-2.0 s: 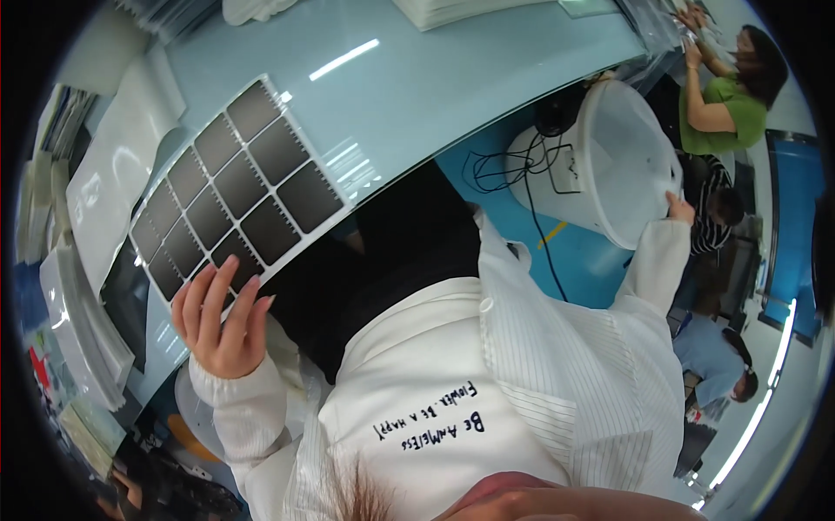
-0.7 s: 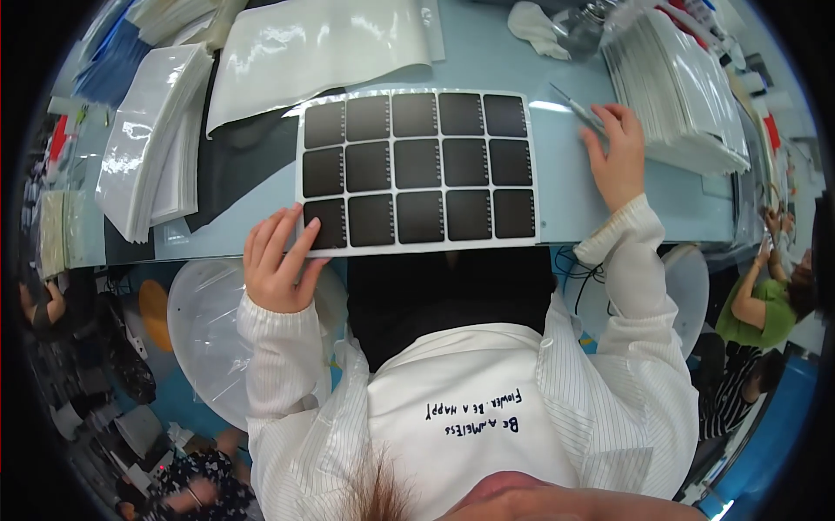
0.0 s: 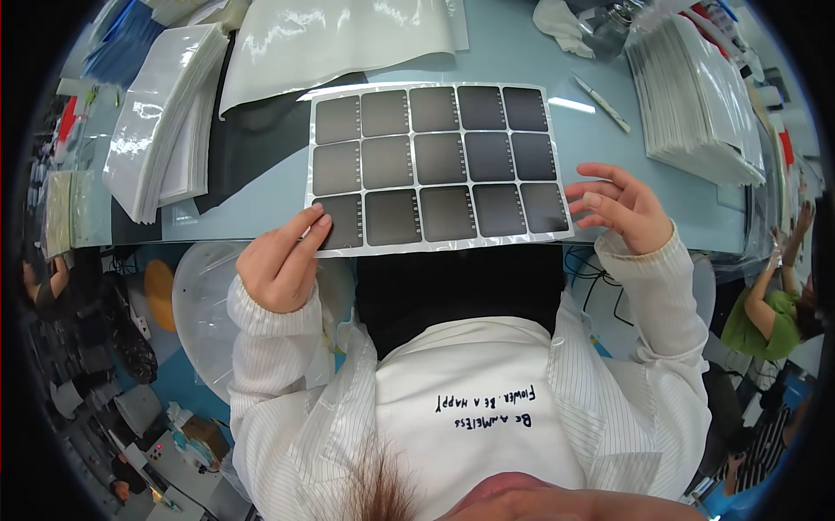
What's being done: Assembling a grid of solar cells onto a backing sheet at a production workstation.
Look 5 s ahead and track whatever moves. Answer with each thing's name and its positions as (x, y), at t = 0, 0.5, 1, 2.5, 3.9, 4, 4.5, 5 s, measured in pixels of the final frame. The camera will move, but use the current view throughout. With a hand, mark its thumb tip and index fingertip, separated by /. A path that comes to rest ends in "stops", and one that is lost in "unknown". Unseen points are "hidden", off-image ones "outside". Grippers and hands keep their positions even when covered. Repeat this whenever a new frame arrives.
sheet of black solar cells in a grid: (438, 160) (445, 156) (435, 155) (478, 153) (498, 182) (508, 181) (566, 172) (636, 117)
glossy white backing sheet: (151, 115) (151, 115) (151, 115) (152, 109) outside outside (343, 155) (415, 132)
left hand: (303, 237)/(322, 217) (298, 225)/(312, 189) (316, 146)/(331, 156) (117, 139)/(108, 148) outside (197, 19)/outside (326, 237)/(341, 213) (440, 244)/(445, 195)
right hand: (588, 196)/(578, 168) (571, 164)/(566, 139) (540, 137)/(542, 139) (575, 141)/(567, 120) (600, 183)/(593, 157) (609, 185)/(602, 157) (663, 184)/(656, 156) (738, 100)/(715, 62)

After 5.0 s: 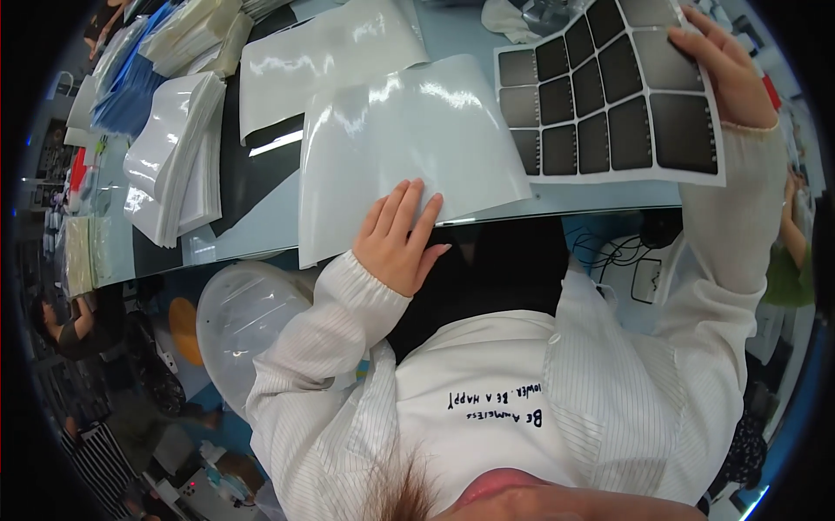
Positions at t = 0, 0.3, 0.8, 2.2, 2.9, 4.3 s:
sheet of black solar cells in a grid: (594, 89) (648, 42) (454, 80) (491, 158) (493, 170) (446, 172)
glossy white backing sheet: (404, 150) (442, 151) (424, 216) (424, 253) (411, 253) (449, 256)
left hand: (438, 245)/(433, 198) (486, 253)/(479, 201) (518, 248)/(508, 196) (339, 204)/(334, 164) (335, 193)/(336, 148) (321, 188)/(322, 149)

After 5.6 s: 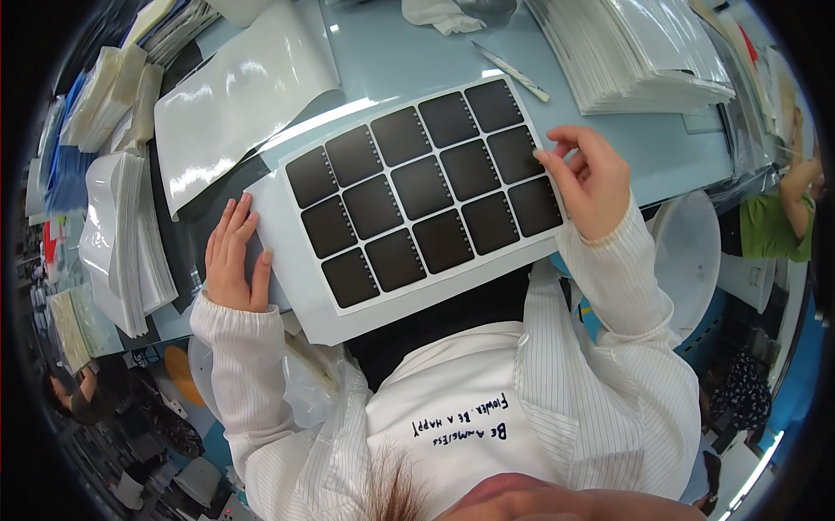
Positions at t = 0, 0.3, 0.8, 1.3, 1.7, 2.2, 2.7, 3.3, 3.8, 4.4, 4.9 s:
sheet of black solar cells in a grid: (421, 186) (399, 186) (398, 185) (403, 178) (403, 180) (398, 175) (390, 200) (385, 202) (385, 200) (391, 194) (392, 195)
glossy white backing sheet: (378, 307) (374, 323) (350, 324) (351, 314) (348, 314) (339, 308) (295, 303) (296, 284) (294, 291) (319, 311) (335, 322)
left hand: (264, 253)/(254, 214) (262, 277)/(246, 246) (269, 301)/(264, 276) (280, 291)/(287, 252) (275, 290)/(293, 256) (263, 279)/(280, 243) (232, 257)/(254, 220) (228, 256)/(248, 220) (230, 257)/(247, 219) (276, 251)/(261, 212) (284, 252)/(262, 211)
right hand: (545, 158)/(556, 142) (516, 248)/(526, 195) (507, 196)/(512, 144) (515, 172)/(511, 135) (519, 166)/(515, 133) (519, 174)/(511, 137) (524, 238)/(528, 206) (516, 249)/(522, 216) (519, 247)/(522, 216) (519, 249)/(523, 221) (520, 249)/(523, 223)

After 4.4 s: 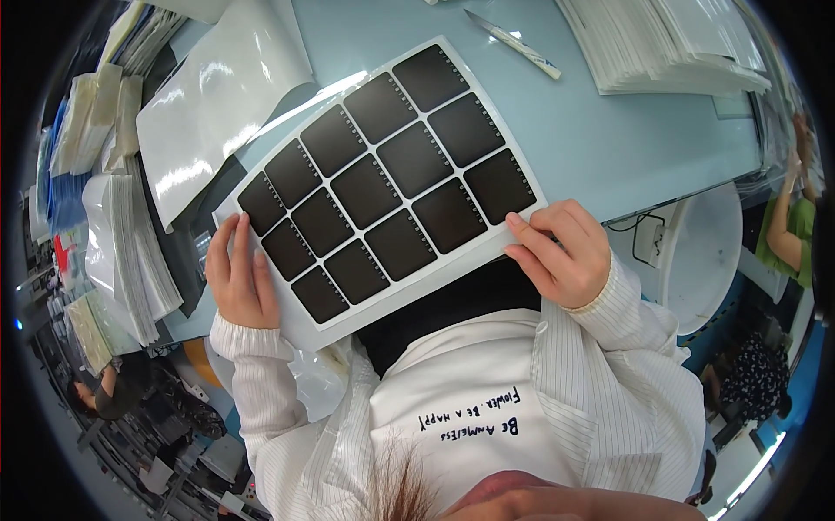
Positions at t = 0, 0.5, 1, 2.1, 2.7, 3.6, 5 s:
glossy white backing sheet: (298, 319) (314, 331) (313, 333) (322, 333) (320, 331) (313, 333) (304, 323)
left hand: (260, 255)/(243, 217) (268, 255)/(243, 216) (266, 257)/(242, 219) (265, 262)/(243, 221) (267, 259)/(244, 217) (275, 257)/(247, 215) (282, 246)/(256, 207)
right hand: (514, 246)/(515, 217) (515, 246)/(515, 219) (518, 245)/(511, 215) (517, 267)/(514, 242) (518, 266)/(516, 237) (519, 261)/(518, 236) (534, 233)/(530, 210)

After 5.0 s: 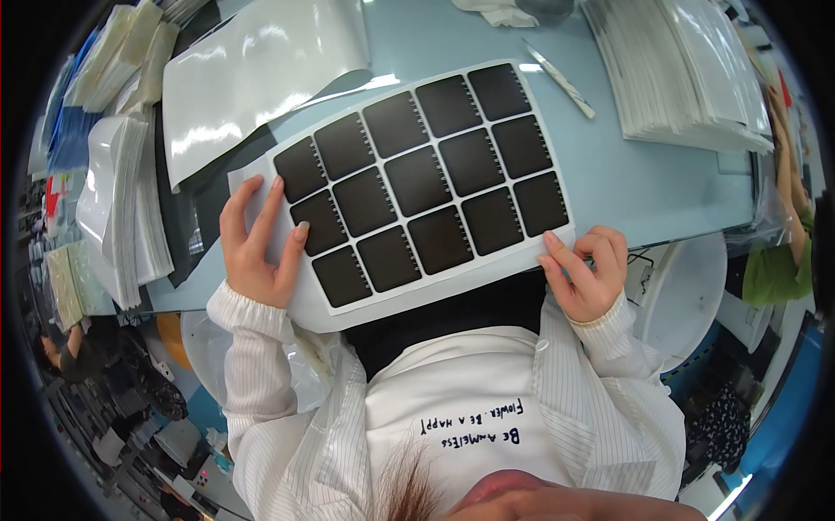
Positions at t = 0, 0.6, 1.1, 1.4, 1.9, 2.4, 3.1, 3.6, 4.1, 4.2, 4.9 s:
sheet of black solar cells in a grid: (417, 181) (422, 177) (419, 170) (428, 168) (428, 168) (430, 164) (424, 170) stops
white craft knife: (561, 81) (561, 81) (597, 79) (434, 240) (327, 196) (327, 194) (335, 200) (338, 201) (342, 279) (344, 291) (337, 289)
glossy white backing sheet: (313, 310) (312, 280) (338, 269) (361, 272) (320, 252) (309, 251) (308, 257) (294, 259) stops
left hand: (299, 227)/(281, 180) (292, 255)/(275, 192) (339, 270)/(295, 210) (312, 252)/(297, 206) (295, 200)/(293, 134) (293, 201)/(307, 150) (294, 198)/(321, 162) (294, 197)/(305, 150) (288, 193)/(306, 151) (289, 193)/(306, 150) (286, 193)/(300, 147)
right hand: (549, 254)/(553, 232) (614, 164)/(609, 130) (606, 93)/(605, 84) (467, 254)/(462, 239) (345, 227)/(354, 220) (345, 224)/(356, 225) (358, 228)/(366, 234) (358, 229)/(363, 228) (365, 284)/(353, 274) (368, 290)/(352, 281) (366, 288)/(341, 272)

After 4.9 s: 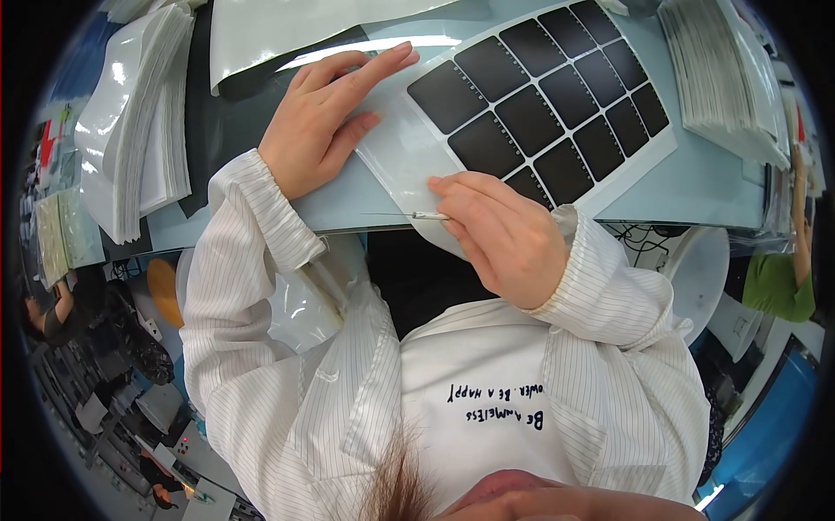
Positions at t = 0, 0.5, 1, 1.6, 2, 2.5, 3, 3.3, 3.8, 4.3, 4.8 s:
sheet of black solar cells in a grid: (552, 102) (552, 102) (548, 103) (547, 107) (548, 109) (548, 110) (545, 108) (543, 106) (537, 101) (529, 103) (523, 106)
white craft knife: (428, 216) (432, 125) (424, 116) (440, 133) (471, 173) (505, 221) (521, 255) (533, 293) (666, 118) (659, 119) (651, 143)
glossy white backing sheet: (408, 156) (408, 156) (403, 166) (414, 175) (425, 183) (431, 186) (431, 184) (583, 202) (597, 193) (590, 190) (574, 205)
white backing offcut strip: hidden hidden hidden hidden hidden hidden hidden (429, 200) (429, 200) (417, 211) (381, 206)
left hand: (366, 106)/(415, 51) (366, 108)/(413, 45) (368, 105)/(421, 62) (367, 103)/(417, 85) (353, 107)/(418, 81) (346, 102)/(410, 82) (343, 100)/(405, 81) (346, 96)/(403, 77) (338, 99)/(391, 46) (419, 277)/(425, 184) (348, 215)/(378, 193)
right hand: (460, 219)/(444, 194) (451, 155)/(455, 148) (442, 148)/(451, 151) (462, 164)/(472, 171) (492, 201)/(497, 204) (521, 247)/(521, 239) (535, 281)/(537, 273) (549, 315)/(558, 320) (678, 137)/(670, 127) (669, 133)/(664, 115) (665, 157)/(657, 138)

